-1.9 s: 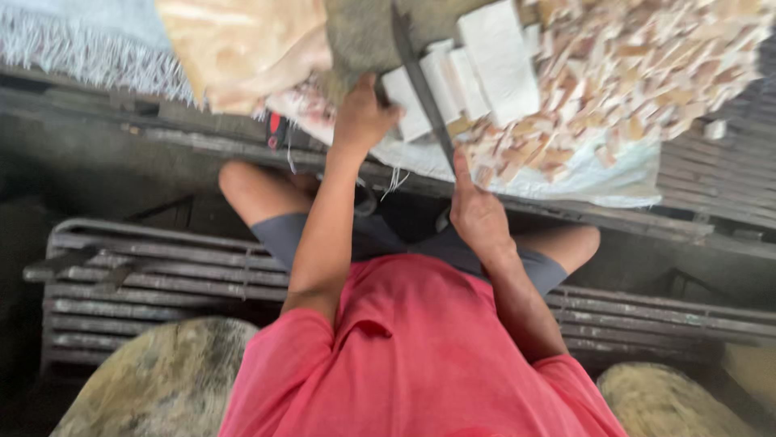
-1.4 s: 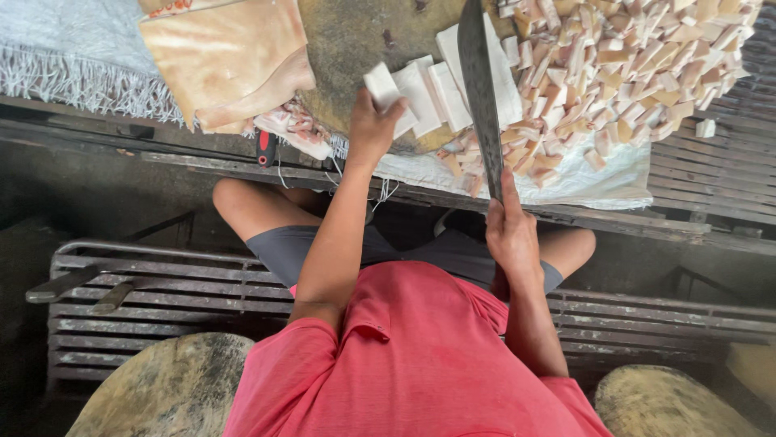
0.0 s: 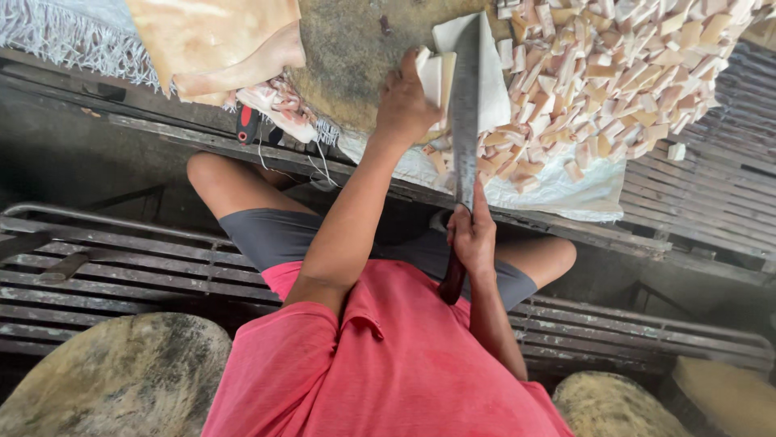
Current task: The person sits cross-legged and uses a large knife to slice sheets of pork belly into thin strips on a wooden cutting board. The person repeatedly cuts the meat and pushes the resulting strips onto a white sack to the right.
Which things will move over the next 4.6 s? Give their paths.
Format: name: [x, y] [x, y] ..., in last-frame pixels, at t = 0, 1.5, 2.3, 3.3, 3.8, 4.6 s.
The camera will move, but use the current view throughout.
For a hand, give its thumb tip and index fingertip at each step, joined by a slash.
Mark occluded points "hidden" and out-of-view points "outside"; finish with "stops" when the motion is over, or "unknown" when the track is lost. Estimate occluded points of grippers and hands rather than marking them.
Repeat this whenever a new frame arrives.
large knife: [464, 152] [520, 148] [469, 134] [431, 121] [451, 103] [518, 108]
small rectangular pork slab: [483, 73] [483, 77] [397, 109] [389, 111] [410, 120] [402, 101]
left hand: [440, 109]/[410, 45] [475, 36]/outside [369, 106]/[353, 100] [362, 118]/[354, 101] [388, 119]/[384, 108] [377, 112]/[365, 108]
right hand: [462, 211]/[479, 179] [502, 197]/[529, 170] [464, 215]/[486, 180] [444, 198]/[457, 163] [453, 176]/[468, 137] [497, 203]/[523, 176]

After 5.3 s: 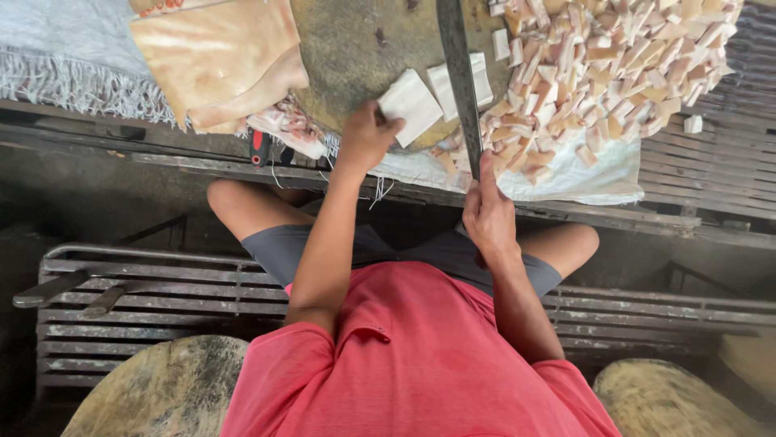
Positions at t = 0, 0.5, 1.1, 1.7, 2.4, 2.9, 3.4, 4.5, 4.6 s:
large knife: [463, 97] [426, 114] [520, 101] [476, 127] [516, 155] [516, 148] [514, 142] [404, 116] [433, 115]
small rectangular pork slab: [410, 107] [431, 99] [448, 89] [434, 88] [450, 66] [452, 97] hidden hidden hidden
tapered pork belly sheet: [218, 58] [218, 58] [218, 58] [218, 58] [218, 58] [218, 58] [218, 58] [229, 31] [248, 2]
left hand: [402, 120]/[384, 112] [386, 126]/[371, 112] [436, 123]/[401, 77] [463, 102]/[406, 68] [458, 91]/[437, 31] [458, 104]/[447, 73] outside [197, 16]/outside outside
right hand: [477, 187]/[490, 149] [460, 197]/[460, 158] [529, 186]/[542, 151] [505, 201]/[509, 166] [514, 209]/[530, 176] [514, 206]/[531, 173] [511, 199]/[526, 165] [420, 177]/[428, 135] [442, 180]/[455, 141]

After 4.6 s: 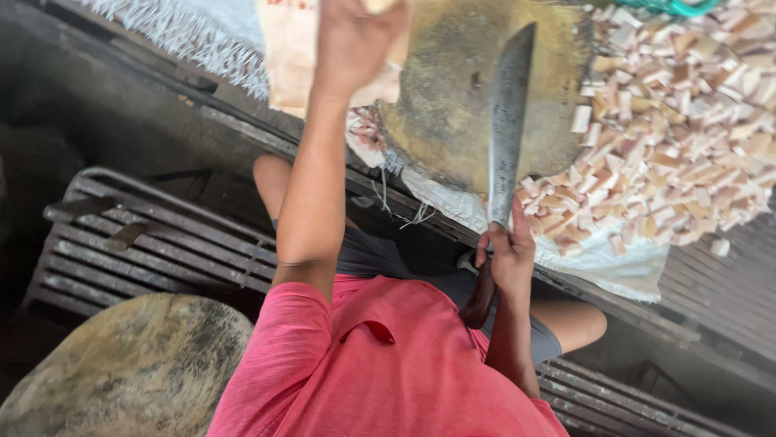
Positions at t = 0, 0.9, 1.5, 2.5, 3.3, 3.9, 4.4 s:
large knife: [503, 164] [564, 170] [623, 176] [535, 152] [538, 141] [649, 201] [526, 150]
tapered pork belly sheet: [382, 18] [491, 128] [473, 136] [479, 139] stops
left hand: [406, 5]/outside [468, 141]/[421, 96] [445, 143]/[404, 97] [448, 152]/[426, 110] [459, 148]/[439, 111] [455, 152]/[439, 117] [474, 150]/[461, 121]
right hand: [493, 227]/[516, 194] [542, 247]/[570, 220] [584, 259]/[626, 234] [530, 236]/[553, 204] [518, 241]/[543, 211] [544, 240]/[586, 220] [512, 236]/[538, 208]

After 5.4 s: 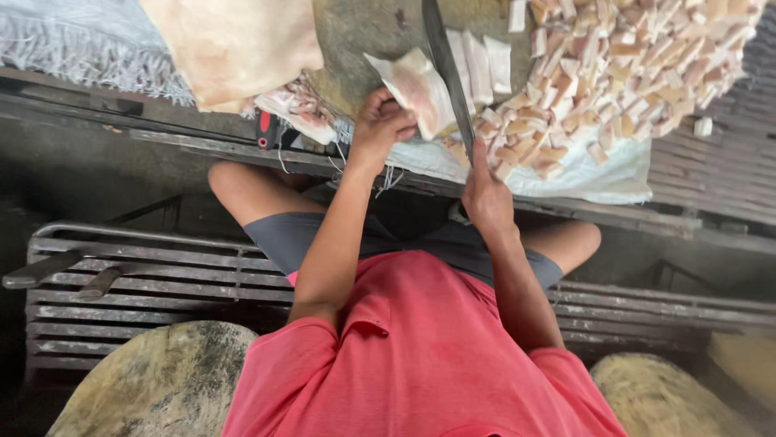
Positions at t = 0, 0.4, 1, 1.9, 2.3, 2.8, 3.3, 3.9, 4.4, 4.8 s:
large knife: [453, 91] [450, 94] [466, 92] [662, 144] [435, 100] [512, 99] [505, 112] [505, 119] [542, 150] [544, 147]
tapered pork belly sheet: [416, 91] [411, 79] [401, 93] [419, 88] [413, 86] [425, 70] [441, 64] [441, 50] [465, 41] [496, 69]
left hand: [412, 116]/[403, 93] [416, 90]/[414, 80] [404, 105]/[399, 95] [397, 114]/[375, 102] [423, 104]/[406, 87] [430, 82]/[427, 73] [455, 75]/[419, 63] [476, 61]/[413, 42] [462, 78]/[440, 37] [477, 92]/[473, 44]
right hand: [469, 175]/[479, 138] [473, 181]/[482, 146] [478, 170]/[491, 130] [570, 202]/[630, 195] [460, 185]/[468, 143] [510, 185]/[528, 146] [523, 203]/[531, 167] [525, 204]/[536, 171] [539, 212]/[556, 182] [536, 209]/[556, 175]

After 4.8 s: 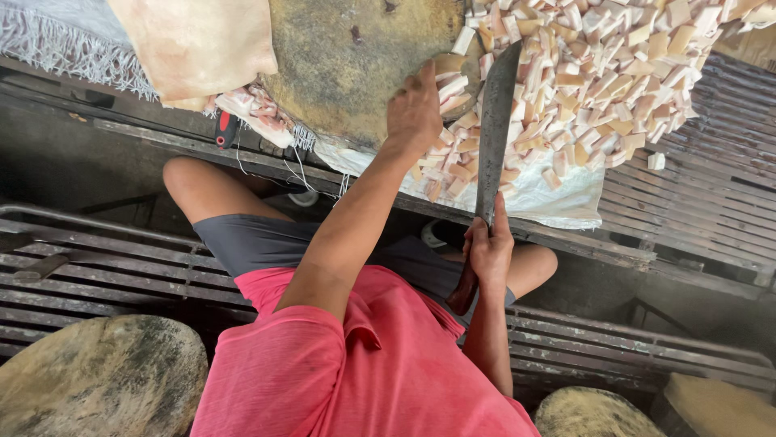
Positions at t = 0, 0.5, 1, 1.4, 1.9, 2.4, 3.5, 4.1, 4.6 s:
large knife: [491, 164] [495, 154] [501, 153] [507, 157] [505, 167] [507, 174] [468, 102] [350, 96] [337, 96]
tapered pork belly sheet: [446, 85] [459, 104] [452, 108] [450, 105] [454, 101] [462, 121] outside hidden hidden
square pork belly sheet with red stamp: [200, 41] [200, 41] [200, 41] [200, 41] [200, 41] [200, 41] [200, 41] [199, 18] [191, 3]
left hand: [430, 106]/[426, 60] [441, 131]/[449, 91] [433, 134]/[433, 97] [438, 135]/[429, 90] [450, 122]/[453, 74] [474, 132]/[486, 115] outside [163, 11]/[117, 25] [182, 16]/outside
right hand: [481, 223]/[501, 192] [475, 211]/[500, 183] [482, 209]/[508, 180] [484, 216]/[511, 187] [482, 230]/[511, 204] [484, 232]/[512, 207] [447, 174]/[474, 137] [357, 162]/[370, 122] [343, 154]/[355, 116]

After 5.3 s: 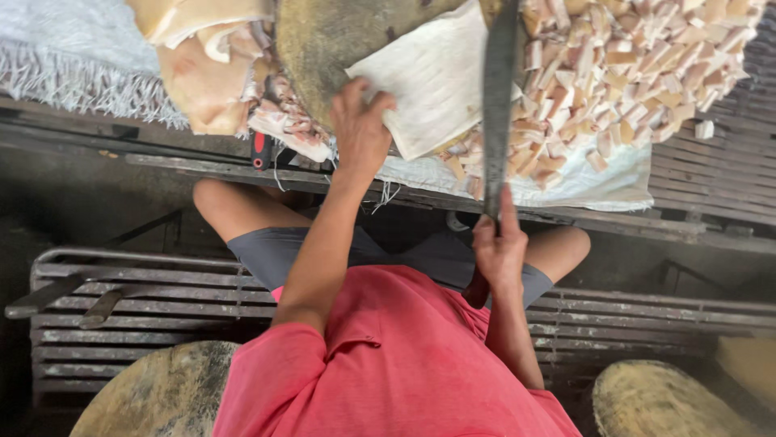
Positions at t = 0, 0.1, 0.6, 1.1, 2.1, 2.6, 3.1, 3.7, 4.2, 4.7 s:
large knife: [496, 134] [470, 128] [465, 120] [455, 135] [642, 171] [447, 104] [466, 103] [658, 174] [442, 86] [443, 110]
square pork belly sheet with red stamp: [430, 83] [429, 82] [421, 85] [421, 84] [408, 111] [374, 122] [394, 108] [400, 110] [420, 107] [389, 117]
left hand: [376, 119]/[392, 101] [387, 116]/[369, 73] [403, 116]/[379, 82] [402, 110]/[382, 81] [386, 156]/[366, 124] [359, 134]/[360, 94] [368, 115]/[336, 79] [366, 127]/[357, 105] [406, 137]/[403, 117] [378, 128]/[364, 113]
right hand: [488, 218]/[509, 185] [476, 219]/[491, 187] [484, 210]/[497, 175] [485, 218]/[491, 181] [538, 221]/[598, 219] [470, 195]/[480, 158] [478, 204]/[490, 170] [562, 217]/[631, 213] [456, 182]/[467, 146] [470, 199]/[478, 165]

